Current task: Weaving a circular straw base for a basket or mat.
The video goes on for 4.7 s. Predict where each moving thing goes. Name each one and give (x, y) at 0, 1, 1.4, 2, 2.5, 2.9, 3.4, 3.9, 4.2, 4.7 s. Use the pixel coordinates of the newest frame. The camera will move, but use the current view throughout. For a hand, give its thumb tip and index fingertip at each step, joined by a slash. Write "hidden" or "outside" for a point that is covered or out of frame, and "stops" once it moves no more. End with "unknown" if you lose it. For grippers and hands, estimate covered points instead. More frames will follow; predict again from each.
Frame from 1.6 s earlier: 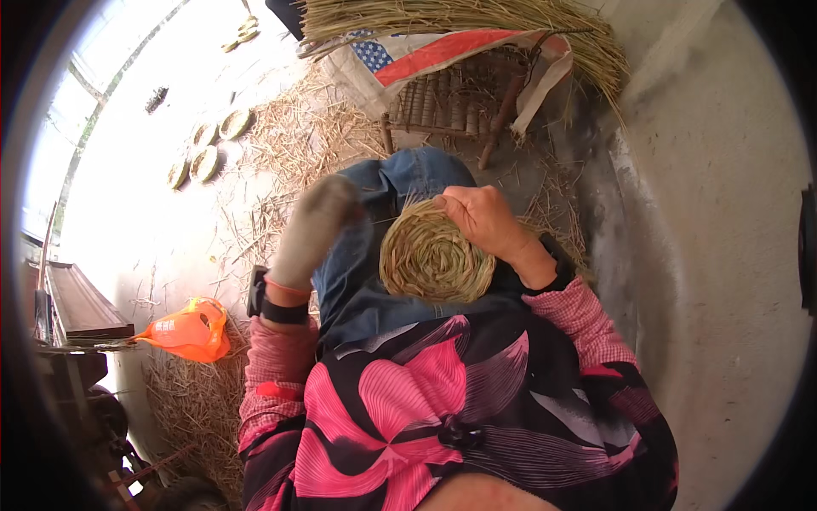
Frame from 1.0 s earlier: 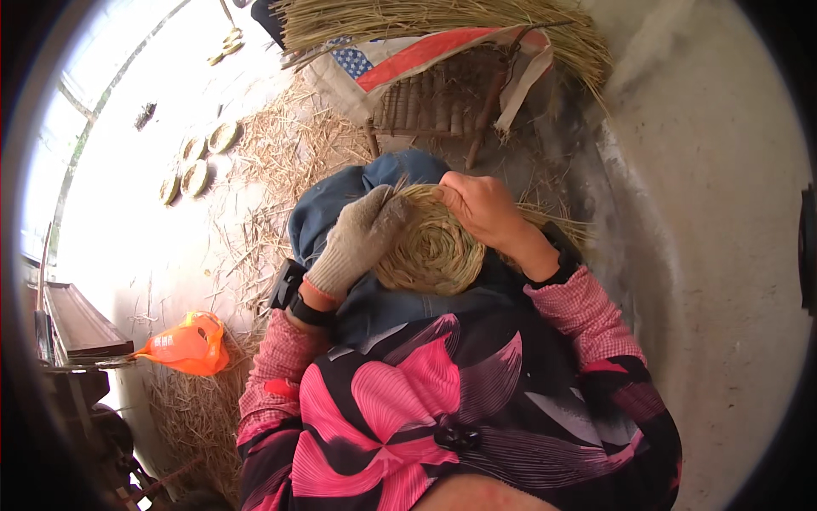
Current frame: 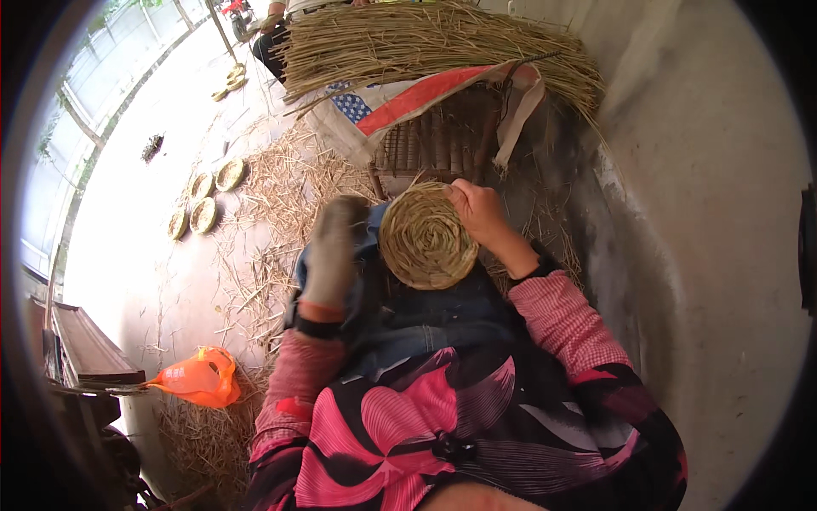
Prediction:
round coiled straw base with loose straw tail: (428, 236) (424, 278) (414, 285) (418, 284) (417, 285) (414, 291) (420, 291) (422, 294) (422, 303) (418, 287)
left hand: (342, 202)/(360, 203) (368, 309)/(370, 299) (371, 239)/(372, 223) (382, 228)/(382, 221) (362, 237)/(365, 234) (401, 229)/(402, 235) (408, 236)/(409, 225) (408, 260)/(402, 247) (401, 273)/(394, 263) (372, 263)/(374, 244)
right hand: (442, 186)/(452, 195) (432, 230)/(446, 237) (418, 241)/(430, 239) (489, 213)/(497, 201) (449, 265)/(456, 259) (446, 278)/(454, 263) (422, 256)/(426, 233) (427, 252)/(441, 240) (421, 263)/(435, 258) (423, 241)/(438, 243)

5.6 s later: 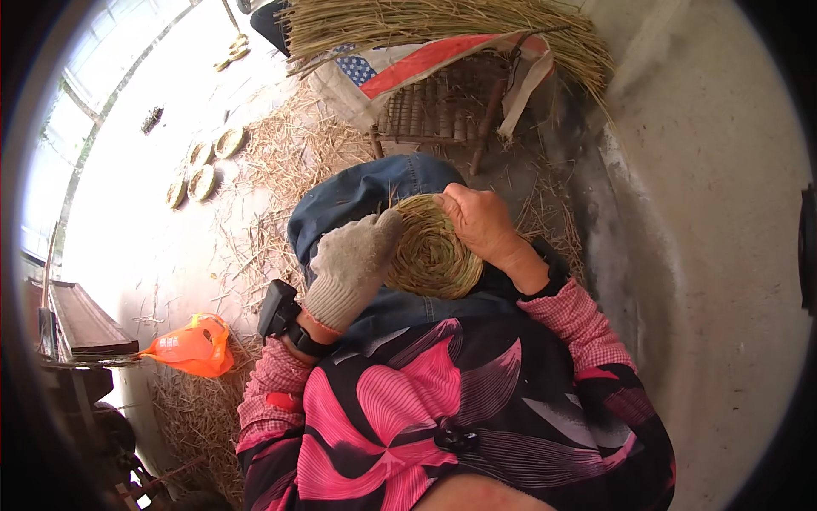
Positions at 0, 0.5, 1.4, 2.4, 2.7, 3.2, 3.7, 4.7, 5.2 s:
round coiled straw base with loose straw tail: (431, 248) (428, 260) (416, 253) (415, 248) (404, 266) (399, 260) (558, 151) (424, 253) (420, 262)
long metal needle with thread: hidden hidden hidden hidden (403, 202) (355, 184) (256, 220) (343, 213) (369, 209)
left hand: (389, 239)/(389, 227) (397, 235)/(401, 225) (371, 251)/(368, 249) (405, 297)/(426, 262) (341, 200)/(344, 182) (353, 139)/(353, 142) (255, 229)/(254, 231) (352, 233)/(357, 239) (368, 208)/(359, 214)
right hand: (434, 196)/(451, 204) (423, 211)/(442, 215) (433, 215)/(440, 205) (411, 221)/(437, 211) (401, 250)/(418, 222) (393, 243)/(408, 216) (553, 129)/(530, 121) (412, 201)/(435, 209) (406, 214)/(422, 218)

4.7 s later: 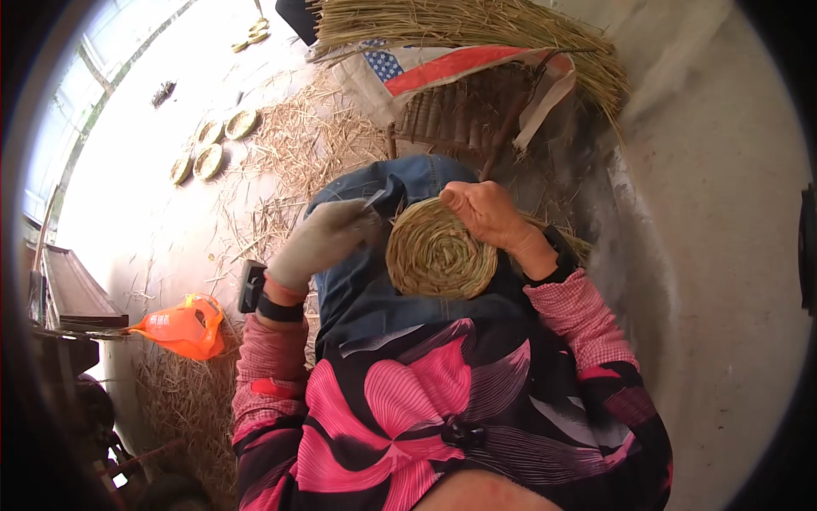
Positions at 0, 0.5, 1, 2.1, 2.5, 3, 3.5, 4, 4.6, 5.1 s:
round coiled straw base with loose straw tail: (440, 250) (435, 259) (441, 258) (440, 244) (441, 248) (442, 259) (440, 252) (428, 260) (435, 254) (421, 265)
long metal needle with thread: (373, 201) (399, 199) (425, 198) hidden hidden hidden (462, 177) (431, 184) (450, 177) (415, 194)
left hand: (372, 224)/(375, 230) (392, 200)/(381, 205) (421, 221)/(409, 214) (308, 211)/(307, 209) (405, 241)/(406, 224) (408, 241)/(414, 224) (351, 168)/(379, 139) (411, 215)/(409, 202) (315, 225)/(329, 189) (408, 194)/(409, 182)
right hand: (435, 198)/(454, 209) (427, 210)/(440, 217) (453, 213)/(463, 197) (463, 203)/(470, 203) (455, 206)/(466, 207) (450, 215)/(457, 214) (462, 213)/(463, 203) (440, 222)/(442, 215) (434, 222)/(448, 206) (420, 229)/(426, 223)

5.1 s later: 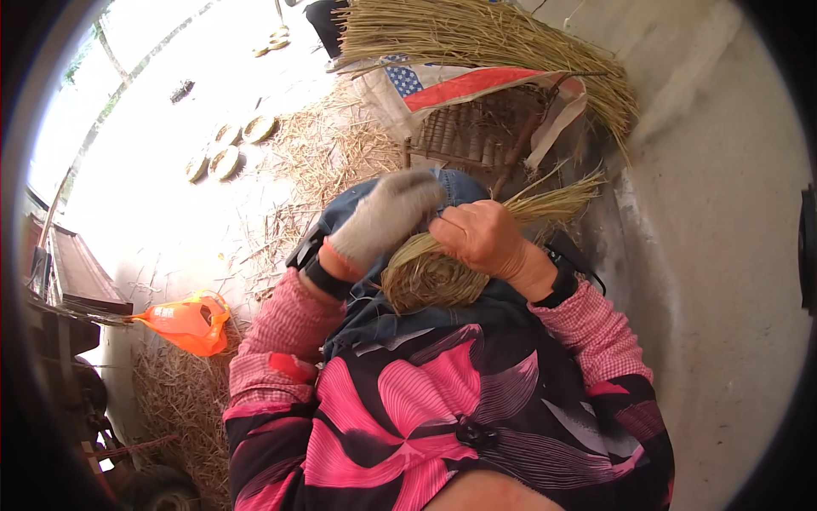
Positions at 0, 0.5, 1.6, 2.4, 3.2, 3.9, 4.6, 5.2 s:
round coiled straw base with loose straw tail: (434, 272) (545, 198) (452, 260) (448, 274) (451, 255) (453, 260) (457, 277) (448, 264)
long metal needle with thread: (431, 204) (349, 218) (412, 194) (444, 211) (353, 198) hidden hidden (458, 188)
left hand: (425, 204)/(427, 193) (341, 216)/(343, 210) (408, 207)/(395, 205) (432, 241)/(418, 230) (341, 199)/(345, 208) (418, 250)/(422, 237) (475, 234)/(484, 191) (422, 216)/(424, 216)
right hand: (435, 238)/(441, 232) (546, 168)/(520, 163) (449, 213)/(461, 207) (445, 232)/(453, 217) (473, 213)/(481, 215) (468, 216)/(479, 217) (456, 223)/(461, 223) (465, 221)/(471, 220)

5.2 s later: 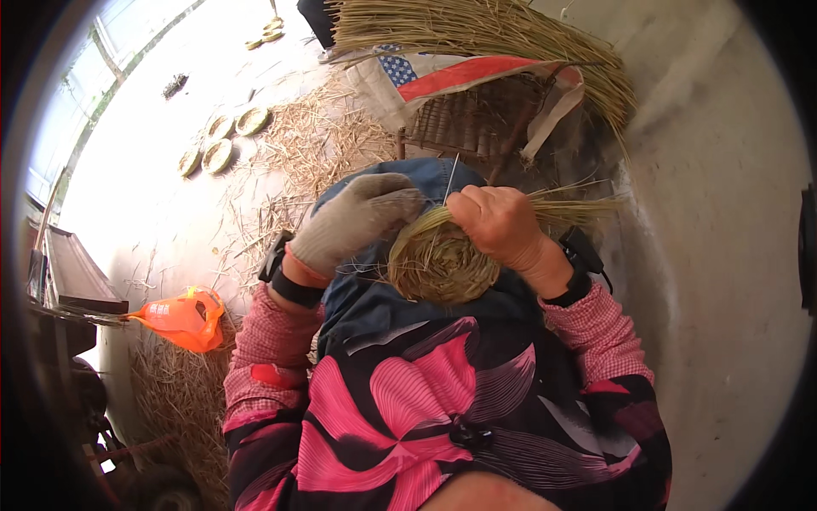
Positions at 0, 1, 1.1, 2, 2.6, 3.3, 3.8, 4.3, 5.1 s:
round coiled straw base with loose straw tail: (443, 255) (444, 255) (439, 258) (604, 175) (457, 231) (442, 263) (447, 264) (445, 268) (446, 254)
long metal needle with thread: (452, 178) (453, 176) (444, 177) (253, 204) hidden hidden (434, 205) (422, 211) hidden
left hand: (415, 207)/(417, 207) (265, 160)/(263, 151) (321, 161)/(320, 153) (250, 211)/(248, 214) (415, 182)/(426, 171) (379, 166)/(373, 172) (433, 230)/(415, 224) (424, 236)/(409, 230) (403, 245)/(401, 236)
right hand: (460, 212)/(465, 211) (442, 216)/(460, 212) (437, 219)/(456, 214) (609, 159)/(569, 141) (459, 168)/(470, 171) (433, 219)/(436, 213) (440, 220)/(447, 213) (458, 225)/(469, 226) (462, 210)/(470, 211)

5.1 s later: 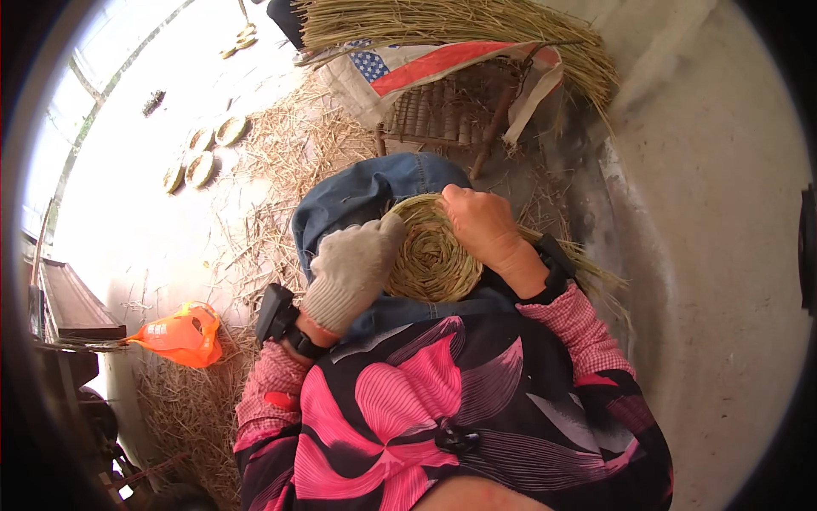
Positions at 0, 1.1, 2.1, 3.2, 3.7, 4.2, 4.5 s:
round coiled straw base with loose straw tail: (430, 249) (435, 236) (421, 252) (410, 260) (502, 188) (548, 177) (463, 218)
long metal needle with thread: hidden hidden (420, 166) (327, 141) (246, 189) (304, 229) hidden
left hand: (385, 244)/(382, 236) (400, 256)/(397, 245) (397, 204)/(394, 195) (328, 126)/(332, 125) (289, 166)/(310, 154) (284, 224)/(282, 218) (251, 211)/(252, 206)
right hand: (443, 203)/(452, 203) (453, 194)/(465, 194) (432, 207)/(439, 206) (401, 229)/(422, 215) (493, 152)/(467, 158) (542, 138)/(510, 136) (458, 157)/(451, 165)

